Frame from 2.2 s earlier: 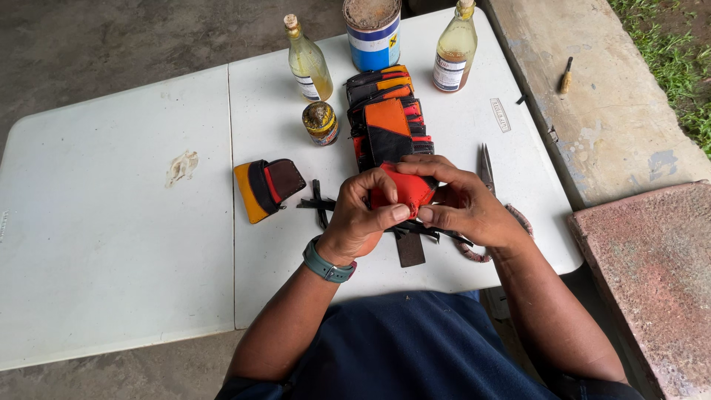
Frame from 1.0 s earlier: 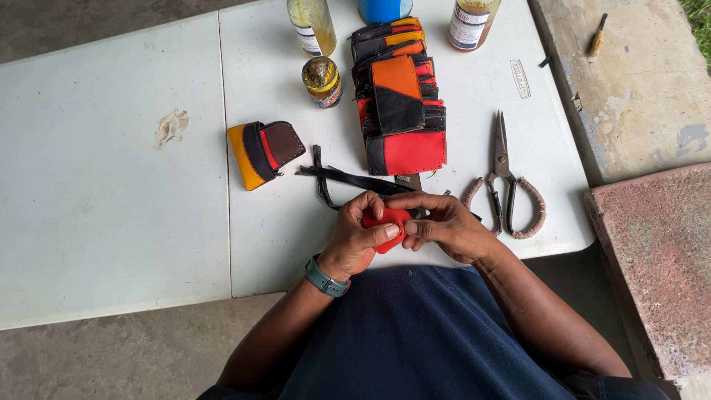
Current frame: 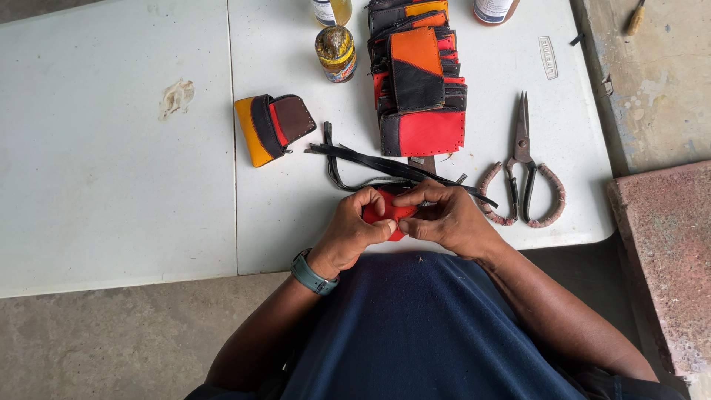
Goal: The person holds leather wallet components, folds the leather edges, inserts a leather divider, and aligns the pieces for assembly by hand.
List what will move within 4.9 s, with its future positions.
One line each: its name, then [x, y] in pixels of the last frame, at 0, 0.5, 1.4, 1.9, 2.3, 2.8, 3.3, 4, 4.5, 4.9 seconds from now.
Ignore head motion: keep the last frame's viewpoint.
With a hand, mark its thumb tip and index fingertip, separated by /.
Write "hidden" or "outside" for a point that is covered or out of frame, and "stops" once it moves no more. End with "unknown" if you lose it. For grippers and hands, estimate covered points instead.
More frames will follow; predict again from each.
red and black leather pouch: [389, 213] [390, 222] [402, 215] [419, 219] [413, 229] [412, 169] [398, 184] [419, 190] [420, 192] [414, 188]
left hand: [389, 227]/[381, 215] [394, 226]/[389, 208] [411, 211]/[410, 193] [414, 215]/[408, 199] [420, 219]/[419, 199] [419, 211]/[413, 194] [430, 207]/[426, 196] [413, 207]/[411, 190] [417, 200]/[409, 183] [412, 195]/[405, 179]
right hand: [402, 227]/[397, 205] [409, 224]/[400, 205] [426, 205]/[427, 190] [478, 241]/[505, 174] [457, 240]/[442, 222] [488, 203]/[492, 167] [451, 204]/[467, 190] [441, 221]/[461, 206] [458, 205]/[494, 189] [453, 194]/[479, 174]

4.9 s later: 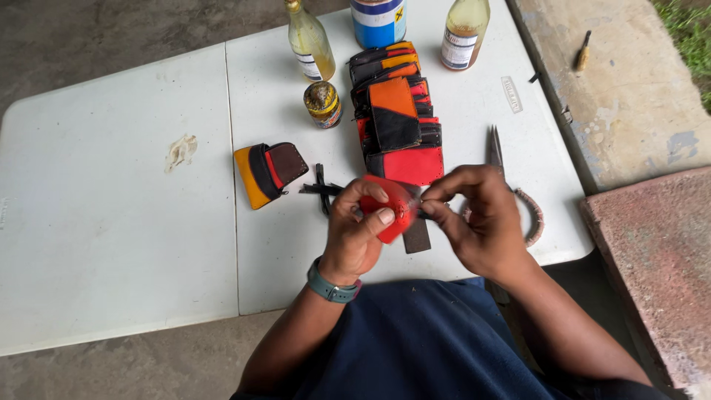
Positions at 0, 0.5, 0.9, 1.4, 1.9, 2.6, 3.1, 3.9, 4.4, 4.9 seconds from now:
red and black leather pouch: [390, 204] [370, 199] [383, 206] [369, 201] [388, 214] [400, 234] [399, 246] [338, 268] [373, 274] [393, 271]
bundle of black leather strips: [322, 189] [322, 189] [322, 189] [322, 189] [322, 189] [322, 189] [322, 189] [378, 197] [402, 215] [419, 219]
left hand: [389, 211]/[382, 198] [398, 211]/[390, 205] [350, 210]/[343, 197] [375, 213]/[358, 205] [377, 213]/[364, 201] [401, 255]/[398, 193] [399, 260]/[392, 212] [351, 239]/[346, 248] [397, 230]/[388, 226] [414, 221]/[411, 216]
right hand: [423, 208]/[442, 189] [412, 209]/[428, 199] [452, 184]/[466, 170] [391, 223]/[407, 212] [405, 223]/[419, 207] [397, 245]/[391, 219] [408, 246]/[403, 232] [422, 219]/[426, 207] [426, 227]/[425, 211] [422, 231]/[415, 218]

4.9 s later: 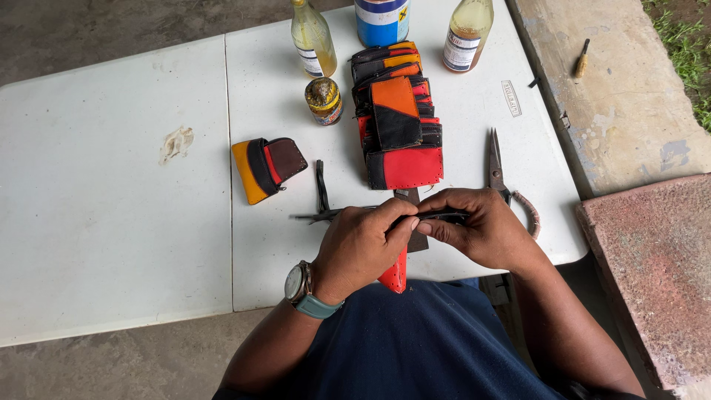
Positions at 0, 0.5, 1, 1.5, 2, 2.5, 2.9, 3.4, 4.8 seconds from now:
red and black leather pouch: [393, 269] [393, 261] [308, 292] [357, 266] [336, 236] [372, 175] [372, 181] [368, 195] [375, 194]
bundle of black leather strips: [422, 216] [423, 215] [466, 154] [478, 158] [483, 145] stops
single black leather strip: hidden hidden [330, 205] [368, 186] [375, 201] [465, 159] [520, 134] [462, 176] [424, 189]
left hand: [414, 220]/[411, 215] [405, 215]/[401, 220] [297, 211]/[300, 204] [362, 194]/[362, 195] [336, 161]/[338, 164] [360, 192]/[354, 175] [363, 192]/[360, 173] [360, 198]/[355, 181] [357, 196]/[371, 195]
right hand: [422, 230]/[414, 217] [427, 228]/[415, 214] [514, 144]/[516, 134] [529, 147]/[556, 116] [423, 238]/[409, 245] [439, 192]/[441, 182] [549, 167]/[565, 155] [433, 181]/[435, 179] [396, 201]/[410, 188]

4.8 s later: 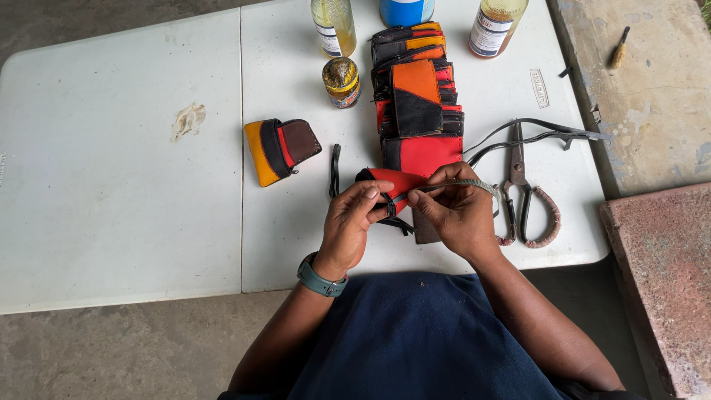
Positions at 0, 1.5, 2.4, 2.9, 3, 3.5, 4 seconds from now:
red and black leather pouch: [391, 187] [388, 194] [399, 196] [388, 194] [380, 196] [341, 207] [348, 182]
single black leather strip: [444, 184] [455, 182] [509, 180] [460, 187] [454, 189] [398, 203] [442, 215]
red and gray flat leather wallet piece: [423, 153] [423, 153] [453, 165] [441, 157] [439, 156] [414, 170] [414, 170]
left hand: [372, 188]/[387, 187] [396, 203]/[389, 193] [408, 216]/[405, 198] [377, 230]/[365, 217] [371, 229]/[359, 217] [349, 237]/[339, 232] [357, 216]/[344, 201]
right hand: [413, 196]/[429, 182] [423, 188]/[423, 185] [492, 184]/[496, 175] [443, 194]/[441, 190] [436, 197]/[434, 195] [393, 205]/[392, 206] [432, 232]/[432, 219]

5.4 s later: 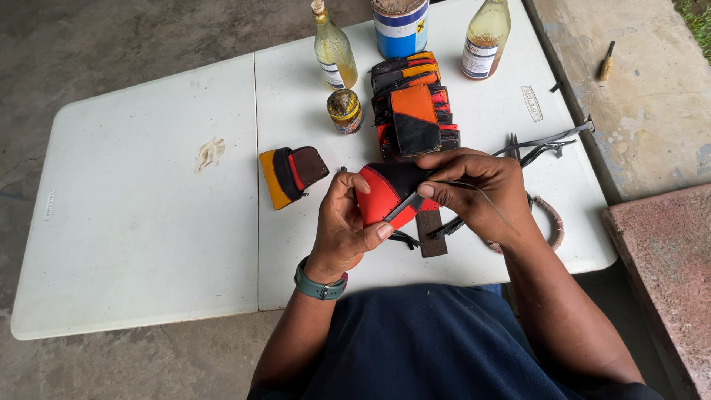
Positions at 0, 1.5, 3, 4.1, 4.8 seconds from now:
red and black leather pouch: [392, 194] [397, 207] [403, 189] [409, 203] [397, 207]
single black leather strip: [428, 187] [446, 194] [434, 209] [414, 215] [402, 217]
left hand: [386, 227]/[367, 187] [402, 219]/[386, 181] [397, 223]/[397, 156] [389, 243]/[403, 166] [380, 241]/[396, 175]
right hand: [424, 192]/[426, 183] [467, 179]/[470, 174] [455, 212]/[462, 203] [433, 202]/[441, 200] [440, 194]/[438, 161]

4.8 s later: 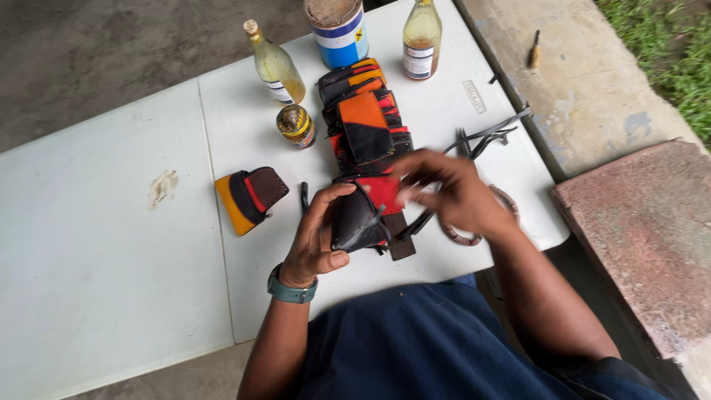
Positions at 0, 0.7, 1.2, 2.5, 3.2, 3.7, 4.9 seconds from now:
red and black leather pouch: [357, 219] [355, 216] [393, 191] [380, 182] [382, 181] [390, 180] [373, 176]
single black leather strip: [362, 228] [362, 225] [393, 200] [384, 189] [388, 184] [389, 188] [380, 185]
scissors with wrapped handles: [472, 194] [472, 194] [478, 193] [451, 182] [457, 216] [459, 217] [497, 181]
left hand: [342, 255]/[353, 187] [339, 251]/[353, 182] [374, 228]/[380, 150] [377, 216]/[364, 145] [372, 216]/[366, 143] [380, 213]/[377, 142] [379, 219]/[349, 146]
right hand: [398, 201]/[391, 169] [452, 145]/[443, 114] [483, 227]/[501, 167] [432, 197]/[450, 178] [461, 236]/[467, 215] [464, 238]/[467, 218] [375, 237]/[400, 150]

